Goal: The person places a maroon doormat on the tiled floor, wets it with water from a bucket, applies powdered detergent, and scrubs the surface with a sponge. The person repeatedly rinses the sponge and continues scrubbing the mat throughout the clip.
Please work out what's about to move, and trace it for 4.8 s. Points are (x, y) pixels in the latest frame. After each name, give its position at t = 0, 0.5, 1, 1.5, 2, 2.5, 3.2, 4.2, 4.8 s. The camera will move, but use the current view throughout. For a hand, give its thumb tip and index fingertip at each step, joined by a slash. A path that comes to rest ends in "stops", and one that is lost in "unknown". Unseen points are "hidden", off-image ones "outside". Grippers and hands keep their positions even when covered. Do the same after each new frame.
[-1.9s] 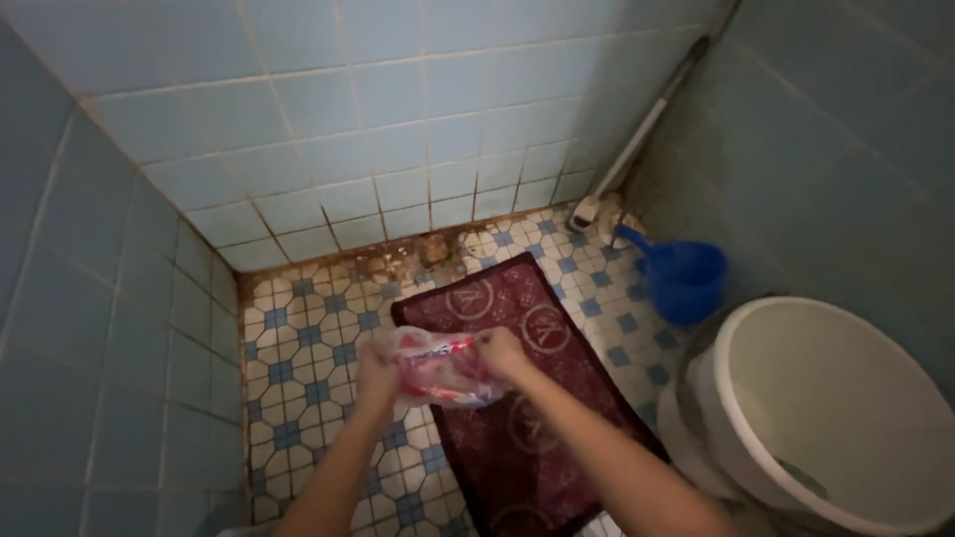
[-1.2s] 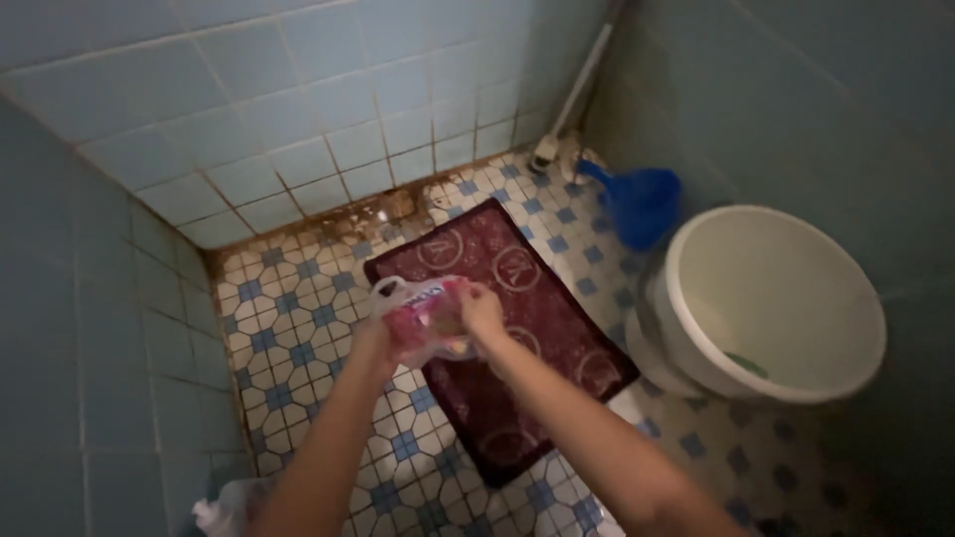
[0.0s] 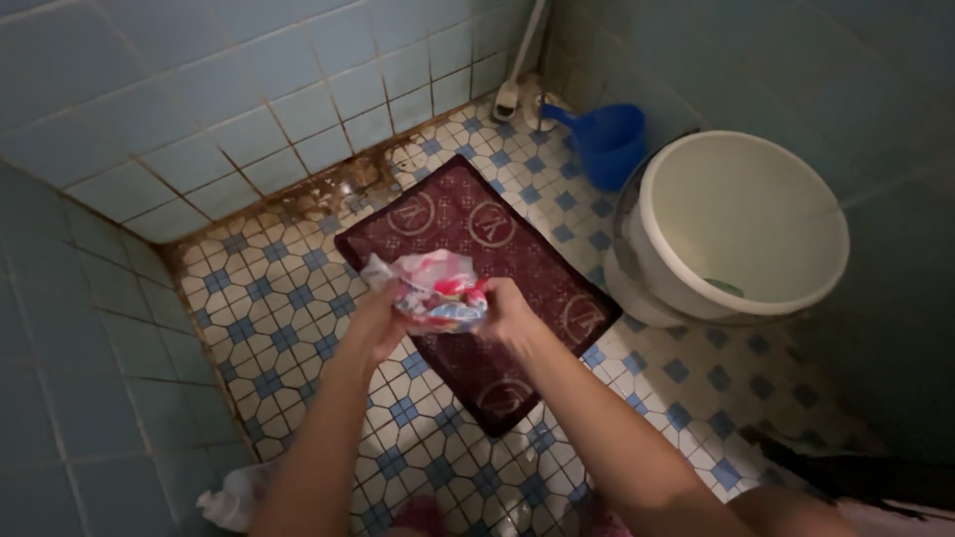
pink detergent pouch in clear plastic bag: (437, 294) (442, 303) (460, 321) (447, 336) (453, 337) (463, 353) (469, 368) (468, 367) (467, 357)
small green plastic scoop: hidden (450, 309) (464, 323) (464, 331) (465, 341) (466, 351) (480, 365) (465, 364) hidden
left hand: (396, 285)/(408, 280) (395, 285)/(410, 281) (426, 314)/(426, 322) (396, 300)/(411, 297) (435, 332)/(411, 302) (437, 349)/(436, 340) (456, 392)/(468, 335) (453, 384)/(449, 334) (451, 381)/(469, 338)
right hand: (479, 286)/(465, 288) (478, 298)/(465, 306) (487, 292)/(480, 300) (482, 305)/(473, 317) (484, 316)/(488, 312) (491, 355)/(481, 325) (486, 387)/(483, 373) (478, 366)/(476, 366) (464, 370)/(458, 367)

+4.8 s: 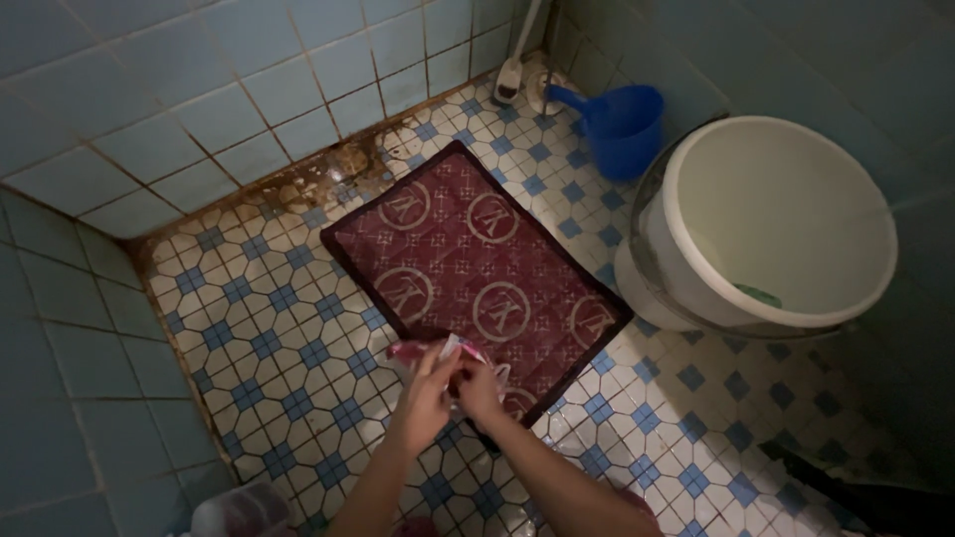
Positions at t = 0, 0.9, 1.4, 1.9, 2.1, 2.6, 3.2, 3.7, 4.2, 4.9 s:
pink detergent pouch in clear plastic bag: (455, 367) (478, 361) (476, 341) (467, 345) (467, 343) (397, 343) (364, 336) (394, 344) (413, 365) (437, 353)
small green plastic scoop: hidden hidden (479, 338) (467, 344) (466, 342) (463, 296) (481, 230) (417, 302) (413, 368) (432, 353)
left hand: (438, 392)/(458, 346) (455, 382)/(466, 344) (451, 361)/(450, 316) (440, 363)/(432, 316) (438, 366)/(429, 315) (391, 354)/(380, 333) (353, 356)/(321, 324) (380, 358)/(362, 320) (402, 379)/(396, 334) (425, 370)/(422, 319)
right hand: (453, 376)/(447, 372) (474, 354)/(477, 354) (484, 353)/(474, 339) (485, 372)/(474, 362) (479, 368)/(468, 357) (479, 307)/(464, 293) (503, 229)/(491, 231) (438, 296)/(427, 299) (420, 366)/(417, 362) (445, 346)/(448, 344)

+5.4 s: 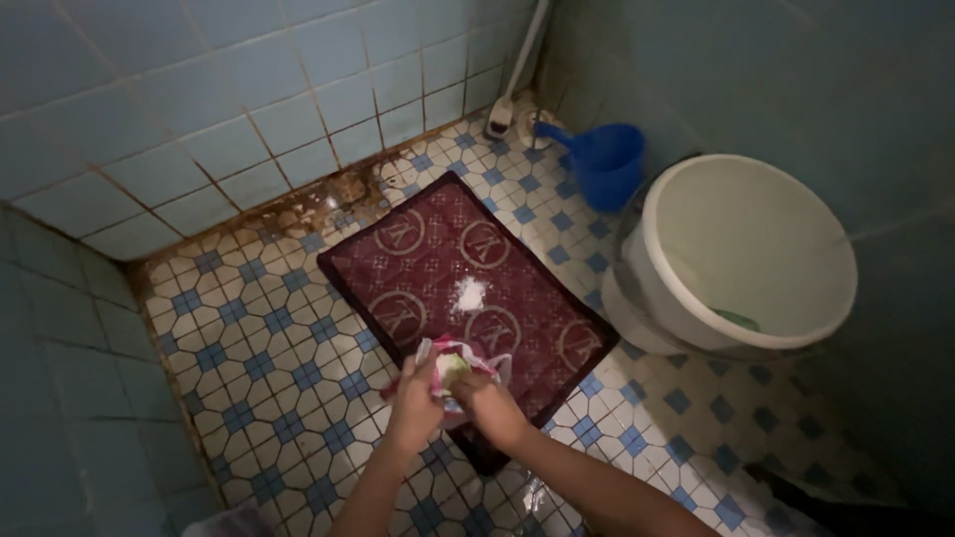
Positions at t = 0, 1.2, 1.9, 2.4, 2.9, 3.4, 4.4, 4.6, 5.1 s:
pink detergent pouch in clear plastic bag: (452, 377) (361, 360) (397, 370) (354, 378) (224, 460) (212, 449) (221, 459) stops
small green plastic scoop: (452, 370) (502, 313) (393, 364) (364, 384) (291, 412) (223, 438) (222, 449) stops
left hand: (433, 398)/(438, 344) (340, 378)/(314, 342) (376, 395)/(362, 346) (341, 374)/(341, 361) (233, 432)/(203, 430) (244, 410)/(206, 435) (428, 309)/(425, 308) (478, 308)/(471, 309) (529, 344)/(524, 343)
right hand: (462, 400)/(452, 389) (524, 309)/(512, 311) (405, 375)/(391, 365) (382, 389)/(359, 366) (339, 386)/(317, 378) (328, 379)/(312, 367) (506, 325)/(495, 307) (553, 333)/(539, 316) (609, 349)/(599, 331)

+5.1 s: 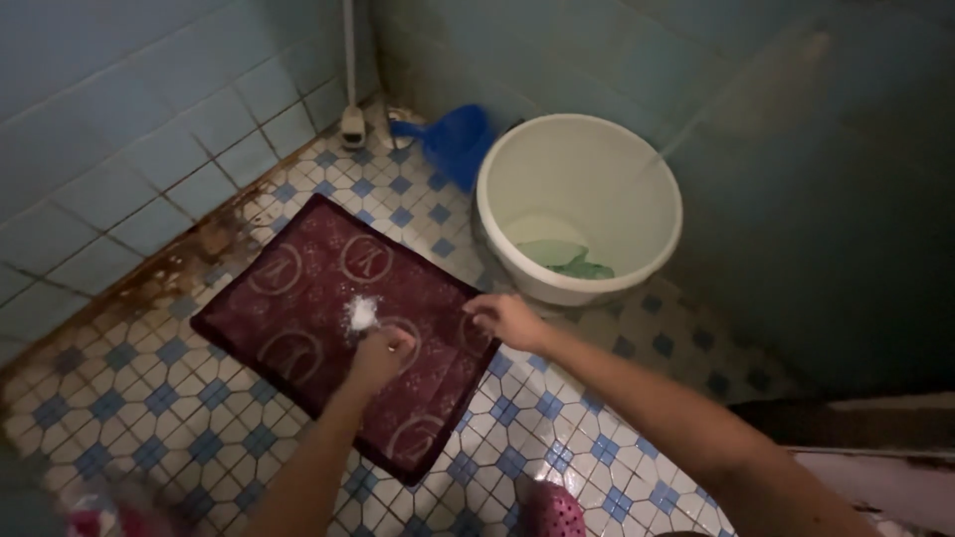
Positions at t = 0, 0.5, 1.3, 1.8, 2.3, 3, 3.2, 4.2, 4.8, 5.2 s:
pale green scrub brush: hidden hidden hidden hidden hidden outside outside outside outside (218, 471)
left hand: (413, 339)/(410, 339) (426, 322)/(427, 324) (355, 340)/(354, 341) (339, 297)/(340, 295) (252, 292)/(259, 284) (108, 431)/(180, 401) (153, 533)/(196, 495) outside outside (252, 505)/(241, 470)
right hand: (474, 322)/(463, 308) (454, 286)/(445, 279) (435, 303)/(430, 302) (370, 279)/(366, 278) (283, 244)/(274, 246) (213, 280)/(195, 286) (178, 363)/(175, 364) outside (293, 518)/(281, 522) (248, 445)/(258, 436)

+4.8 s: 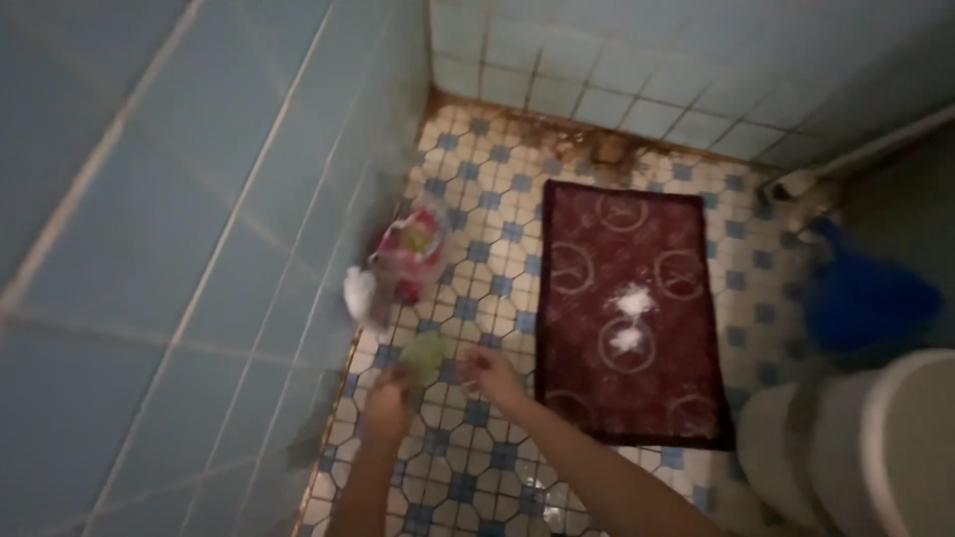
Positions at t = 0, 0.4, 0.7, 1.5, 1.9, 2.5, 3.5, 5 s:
pale green scrub brush: (421, 359) (536, 312) (596, 285) (659, 309) (646, 357) (661, 334) (628, 382) (573, 370)
left hand: (408, 387)/(414, 372) (522, 352)/(540, 328) (587, 338)/(602, 303) (634, 355)/(652, 338) (610, 342)/(621, 343) (549, 334)/(571, 317) (520, 355)/(546, 344) (507, 353)/(536, 343)
right hand: (470, 368)/(461, 359) (563, 322)/(564, 323) (612, 301)/(615, 306) (641, 320)/(642, 325) (648, 363)/(645, 363) (660, 333)/(667, 324) (622, 383)/(626, 394) (570, 368)/(574, 366)

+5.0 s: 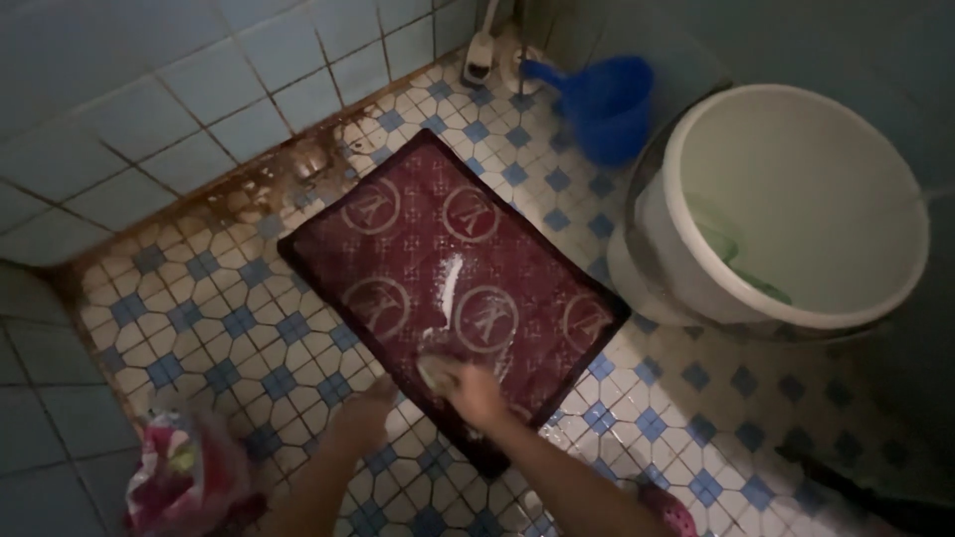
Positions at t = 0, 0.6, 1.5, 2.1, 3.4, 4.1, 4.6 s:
pale green scrub brush: (440, 374) (465, 375) (483, 392) (466, 405) (463, 417) (459, 433) (506, 376)
left hand: (378, 422)/(394, 380) (401, 448)/(432, 399) (404, 433)/(432, 403) (408, 425)/(430, 394) (393, 427)/(417, 405) (397, 425)/(416, 402) (398, 435)/(416, 406)
right hand: (436, 377)/(440, 366) (462, 376)/(479, 380) (478, 401)/(495, 412) (462, 396)/(469, 393) (462, 415)/(467, 403) (453, 440)/(455, 434) (500, 383)/(510, 392)

